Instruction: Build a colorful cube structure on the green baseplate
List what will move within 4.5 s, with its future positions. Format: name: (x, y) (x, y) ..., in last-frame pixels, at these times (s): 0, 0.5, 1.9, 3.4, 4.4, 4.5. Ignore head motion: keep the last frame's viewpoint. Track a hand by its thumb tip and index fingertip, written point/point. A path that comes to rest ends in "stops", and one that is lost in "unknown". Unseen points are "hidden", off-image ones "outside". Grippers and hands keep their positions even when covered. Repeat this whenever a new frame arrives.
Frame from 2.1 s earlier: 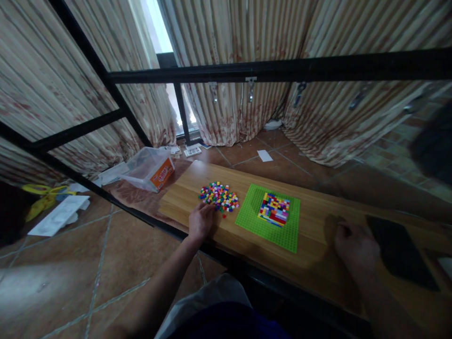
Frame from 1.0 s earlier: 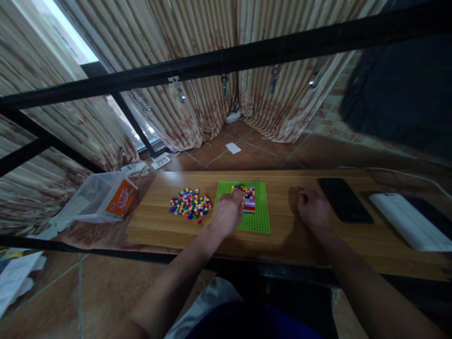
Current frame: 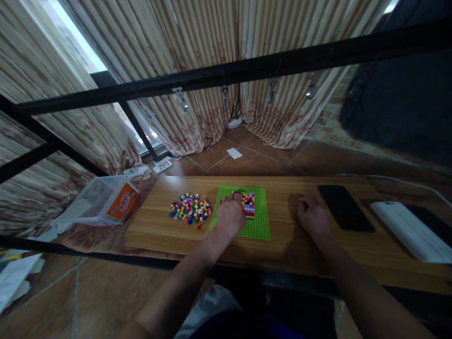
left hand: (237, 211)/(242, 202) (236, 205)/(232, 193) (207, 232)/(206, 224) (244, 211)/(245, 212) (240, 211)/(240, 205) (240, 212)/(240, 206)

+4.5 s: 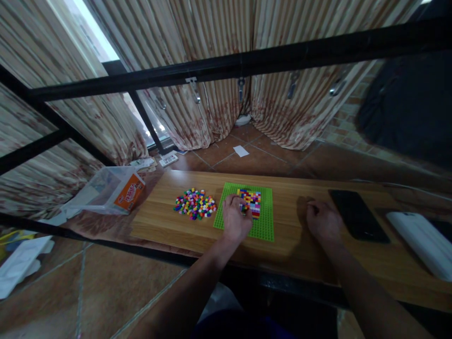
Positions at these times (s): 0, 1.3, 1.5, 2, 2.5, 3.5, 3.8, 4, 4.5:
left hand: (246, 211)/(247, 205) (225, 225)/(229, 215) (198, 227)/(201, 222) (192, 222)/(194, 218) (197, 220)/(199, 216) (246, 212)/(250, 210) (247, 212)/(252, 210) stops

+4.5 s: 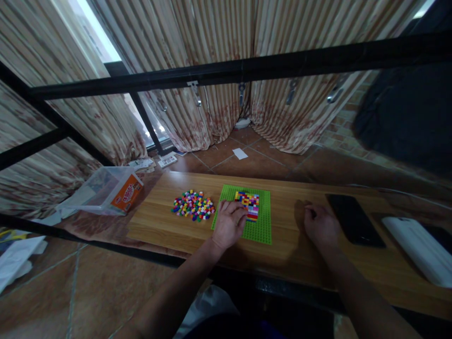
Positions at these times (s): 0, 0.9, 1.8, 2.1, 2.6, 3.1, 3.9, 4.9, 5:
left hand: (246, 216)/(250, 216) (245, 217)/(247, 205) (245, 212)/(246, 201) (229, 214)/(229, 204) (194, 224)/(193, 219) (193, 221)/(197, 217) (234, 224)/(235, 220) (247, 216)/(250, 217) (249, 215)/(250, 215)

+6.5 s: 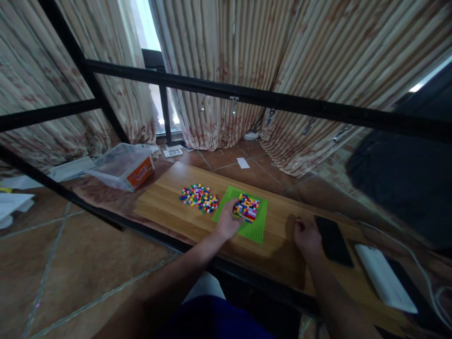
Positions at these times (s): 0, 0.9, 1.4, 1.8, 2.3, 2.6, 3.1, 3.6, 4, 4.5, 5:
green baseplate with colorful brick cube: (244, 213) (254, 227) (253, 221) (244, 217) stops
small green brick: hidden hidden hidden hidden hidden hidden hidden hidden hidden (202, 206) (217, 221)
small white brick: hidden hidden hidden hidden hidden hidden hidden hidden (199, 188) (201, 201) (216, 217)
left hand: (243, 220)/(240, 202) (243, 225)/(254, 214) (217, 211)/(225, 199) (166, 189)/(169, 183) (174, 189)/(175, 185) stops
right hand: (297, 225)/(295, 223) (267, 233)/(270, 219) (251, 228)/(268, 220) (245, 226)/(259, 214) (207, 190)/(213, 186) (198, 192)/(203, 188) (198, 185)/(199, 181) (190, 189)/(185, 186) (191, 187)/(188, 182) (203, 201)/(206, 196) (217, 212)/(219, 207)

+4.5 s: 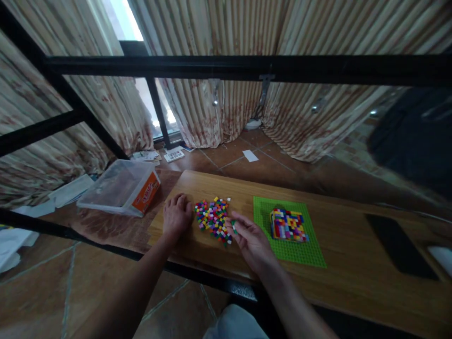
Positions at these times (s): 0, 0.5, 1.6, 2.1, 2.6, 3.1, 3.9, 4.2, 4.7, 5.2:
small green brick: (234, 227) (255, 244) (252, 228) (238, 232) stops
small white brick: (233, 222) (257, 241) (251, 227) (256, 233) hidden hidden hidden hidden hidden hidden
right hand: (236, 223)/(236, 214) (258, 237)/(256, 227) (255, 231)/(252, 225) (256, 232)/(250, 231) (240, 223)/(236, 222) (257, 231)/(255, 228) (308, 233)/(304, 230) (287, 227)/(284, 223) (287, 227)/(285, 221) (286, 225)/(287, 219)

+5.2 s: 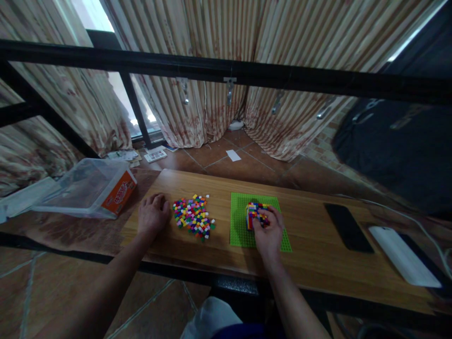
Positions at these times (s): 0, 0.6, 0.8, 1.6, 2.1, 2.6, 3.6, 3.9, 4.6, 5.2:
small green brick: (213, 227) (213, 227) (213, 228) (245, 229) (269, 230) hidden hidden hidden hidden hidden
right hand: (258, 218)/(259, 212) (216, 233)/(212, 230) (214, 230)/(211, 227) (256, 236)/(254, 232) (267, 234)/(269, 228) (255, 219)/(253, 216) (258, 218)/(256, 215) (258, 217)/(257, 215) (214, 222)/(208, 220) (240, 234)/(236, 232)

